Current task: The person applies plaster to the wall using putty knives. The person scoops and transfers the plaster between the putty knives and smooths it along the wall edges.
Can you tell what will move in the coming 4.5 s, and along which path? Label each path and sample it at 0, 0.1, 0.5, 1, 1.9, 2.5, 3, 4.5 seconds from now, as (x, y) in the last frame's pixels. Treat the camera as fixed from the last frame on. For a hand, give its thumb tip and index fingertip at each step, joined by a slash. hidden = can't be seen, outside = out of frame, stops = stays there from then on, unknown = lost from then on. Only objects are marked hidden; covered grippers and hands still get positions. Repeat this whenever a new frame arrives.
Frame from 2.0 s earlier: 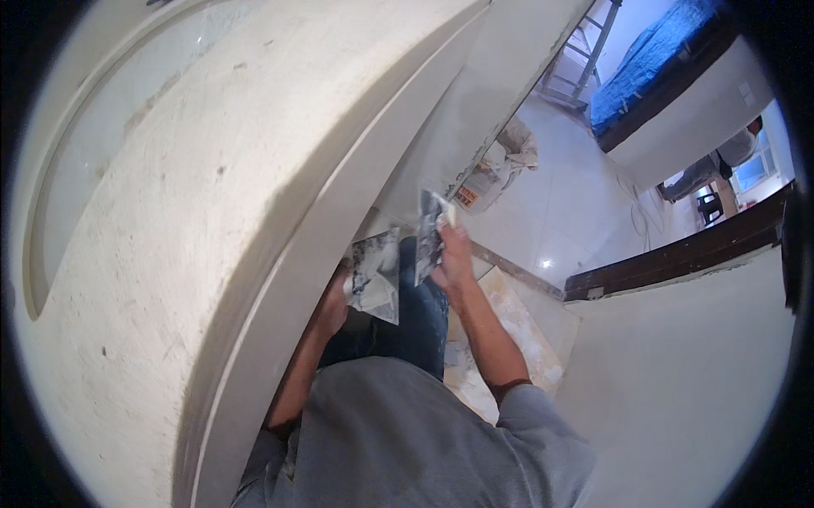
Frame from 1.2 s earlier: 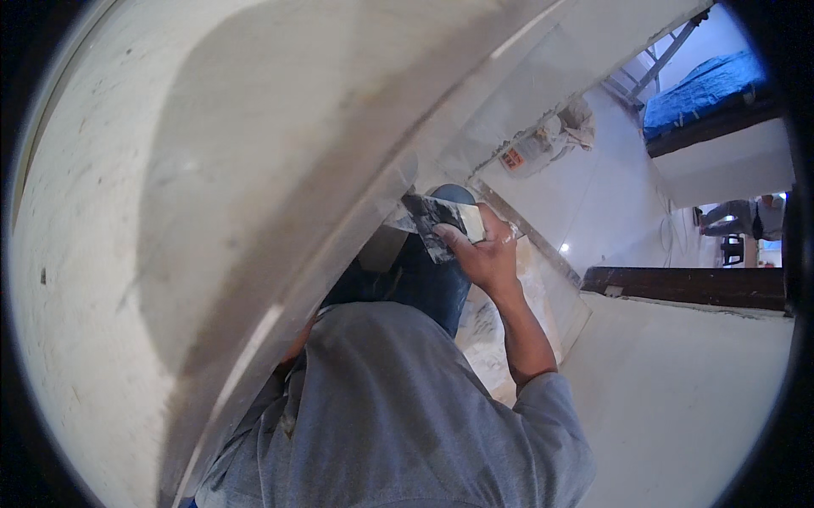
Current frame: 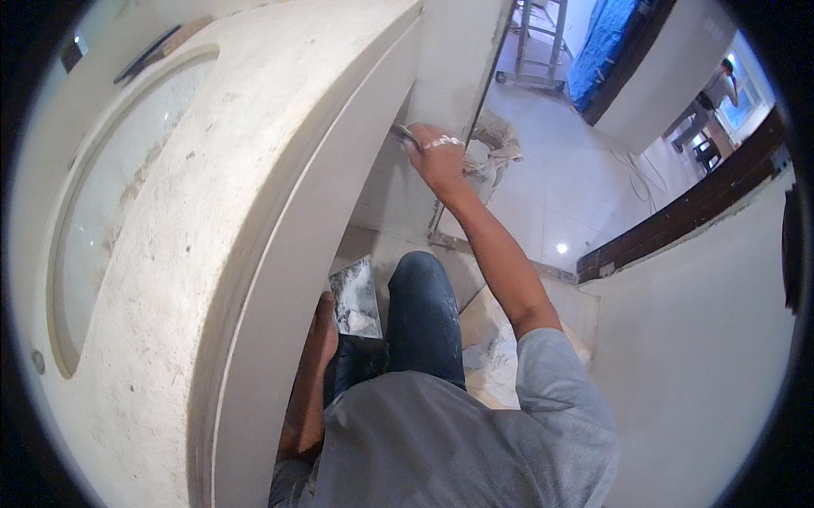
wide metal putty knife: (404, 135) (401, 121) (405, 145) (403, 108) (395, 119) (433, 133) (417, 109) (416, 105)
right hand: (411, 144)/(414, 135) (406, 132)/(412, 124) (417, 154)/(424, 148) (408, 118)/(419, 111) (395, 129)/(402, 123) (438, 147)/(449, 145) (421, 116)/(433, 117) (415, 110)/(425, 122)

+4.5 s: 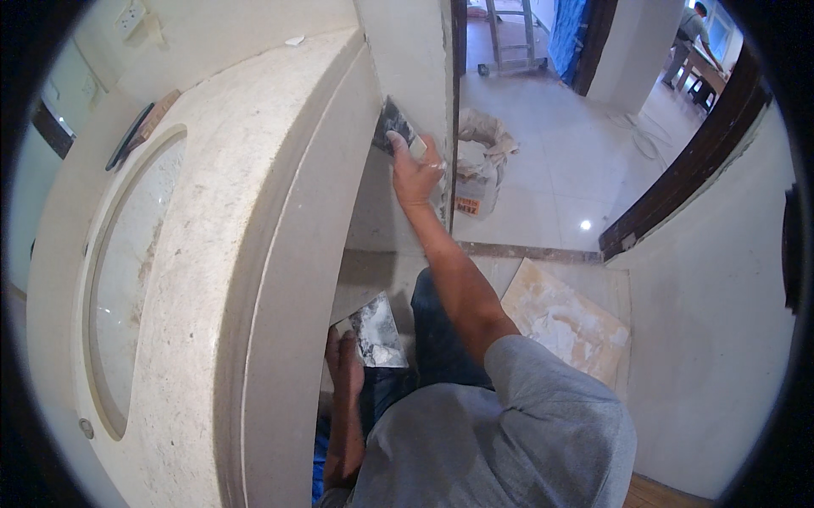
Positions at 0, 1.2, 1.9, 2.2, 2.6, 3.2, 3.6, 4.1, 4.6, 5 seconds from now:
wide metal putty knife: (397, 130) (383, 177) (436, 154) (405, 275) (423, 322) (397, 330) (395, 318) (378, 214) (383, 130) (371, 171)
left hand: (345, 334)/(346, 325) (350, 335)/(351, 330) (350, 333)/(351, 321) (352, 329)/(355, 314) (342, 332)/(340, 317) (324, 345)/(316, 325) (342, 334)/(330, 323) (344, 339)/(338, 328) (338, 337)/(338, 326) (334, 337)/(335, 326)
right hand: (397, 135)/(410, 144) (396, 185)/(406, 182) (436, 158)/(444, 162) (414, 259)/(402, 262) (419, 310)/(423, 306) (421, 342)/(403, 333) (423, 333)/(397, 322) (391, 226)/(381, 214) (388, 137)/(394, 130) (378, 166)/(385, 161)

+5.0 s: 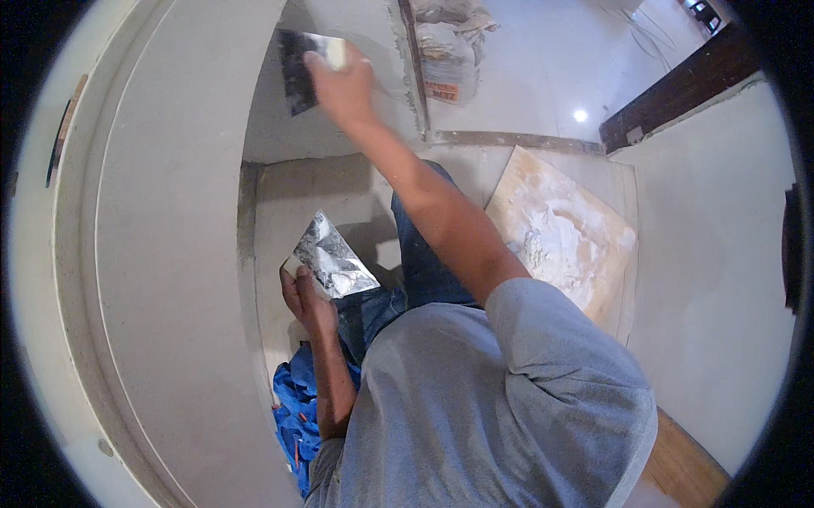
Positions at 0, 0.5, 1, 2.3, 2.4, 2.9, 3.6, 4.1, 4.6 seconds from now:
wide metal putty knife: (307, 66) (306, 23) (350, 46) (359, 156) (362, 184) (353, 187) hidden hidden hidden
wide metal putty knife with plaster: (328, 259) (330, 258) (332, 254) (352, 239) (370, 233) (350, 255) hidden hidden hidden
left hand: (299, 268)/(300, 254) (300, 269)/(298, 254) (301, 267)/(300, 255) (314, 252)/(314, 236) (329, 240)/(333, 224) (322, 281)/(304, 266) (257, 281)/(242, 272) stops
right hand: (313, 58)/(323, 51) (315, 30)/(325, 20) (368, 47)/(383, 41) (362, 130)/(348, 132) (363, 159)/(349, 166) (377, 166)/(369, 167) outside unknown

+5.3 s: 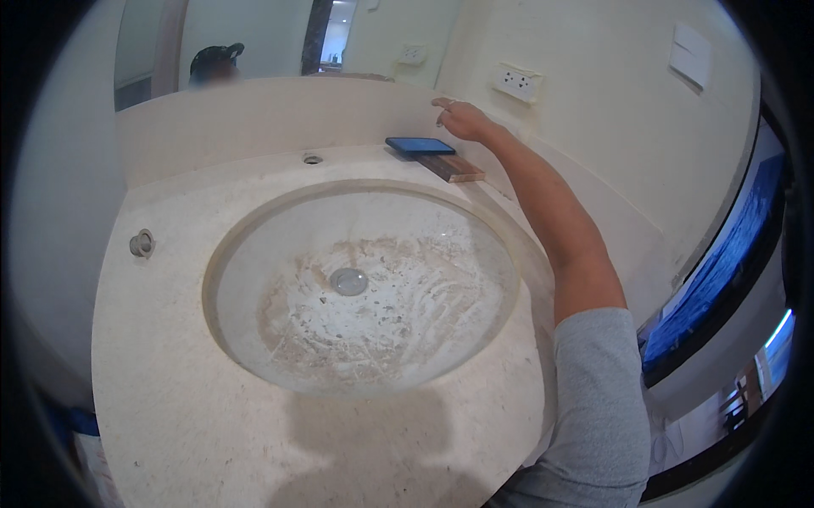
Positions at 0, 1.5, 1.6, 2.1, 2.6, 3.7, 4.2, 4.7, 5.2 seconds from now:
wide metal putty knife: hidden hidden hidden (471, 432) (482, 446) outside outside outside outside
wide metal putty knife with plaster: hidden hidden hidden (452, 471) (470, 487) (434, 456) (441, 458) (438, 460) (448, 470)
left hand: (361, 388)/(354, 373) (360, 398)/(356, 384) (352, 404)/(349, 390) (439, 454)/(448, 448) (467, 470)/(476, 467) (433, 441)/(436, 439) (438, 443)/(444, 441) (434, 443)/(442, 441) (445, 458)/(450, 450)
right hand: (444, 116)/(434, 103) (467, 118)/(456, 100) (538, 139)/(527, 111) (496, 467)/(494, 451) (489, 466)/(479, 461) outside outside outside outside

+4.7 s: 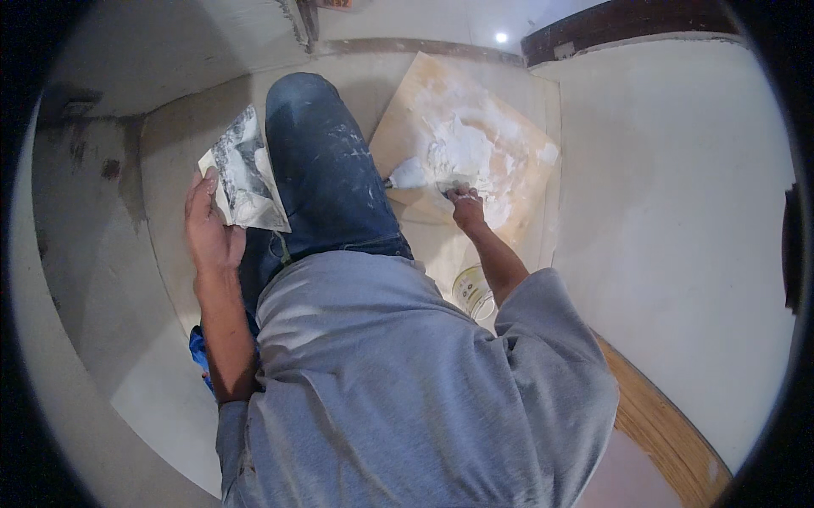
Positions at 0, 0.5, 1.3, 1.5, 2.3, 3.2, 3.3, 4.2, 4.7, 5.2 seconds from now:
wide metal putty knife: (454, 187) (485, 162) (235, 175) (241, 174) (263, 127) (251, 215) (262, 212) (244, 37) (194, 84) (216, 187)
wide metal putty knife with plaster: (244, 175) (269, 169) (216, 178) (209, 184) (209, 194) (238, 232) (242, 241) (195, 239) (180, 222) (205, 204)
left hand: (208, 177)/(220, 156) (244, 168)/(243, 147) (202, 200)/(201, 184) (186, 217)/(184, 201) (185, 214)/(189, 194) (213, 216)/(226, 194) (216, 218)/(230, 198) (166, 244)/(178, 219) (172, 241)/(163, 221) (170, 233)/(171, 219)
right hand: (460, 206)/(449, 193) (494, 169)/(491, 157) (271, 174)/(232, 164) (270, 166)/(244, 153) (273, 118)/(262, 111) (307, 181)/(261, 225) (319, 177)/(275, 217) (269, 25)/(251, 26) (218, 94)/(213, 87) (259, 185)/(218, 176)

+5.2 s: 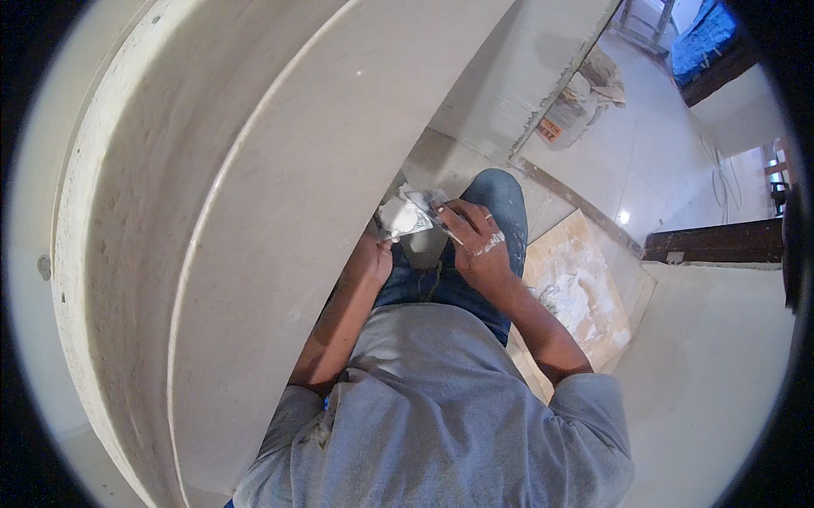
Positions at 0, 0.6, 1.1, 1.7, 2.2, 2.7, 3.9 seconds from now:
wide metal putty knife: (432, 213) (444, 256) (465, 251) (462, 65) (430, 6) (459, 2) (467, 116)
wide metal putty knife with plaster: (399, 213) (404, 246) (394, 227) (332, 229) (313, 231) (310, 233) (351, 206)
left hand: (356, 207)/(362, 200) (388, 252)/(393, 217) (376, 231)/(376, 200) (310, 220)/(323, 207) (297, 225)/(310, 211) (295, 228)/(303, 212) (328, 201)/(338, 186)
right hand: (460, 237)/(445, 208) (486, 275)/(457, 270) (499, 257)/(472, 254) (482, 77)/(470, 69) (443, 7)/outside (467, 16)/(464, 3) (482, 128)/(471, 117)

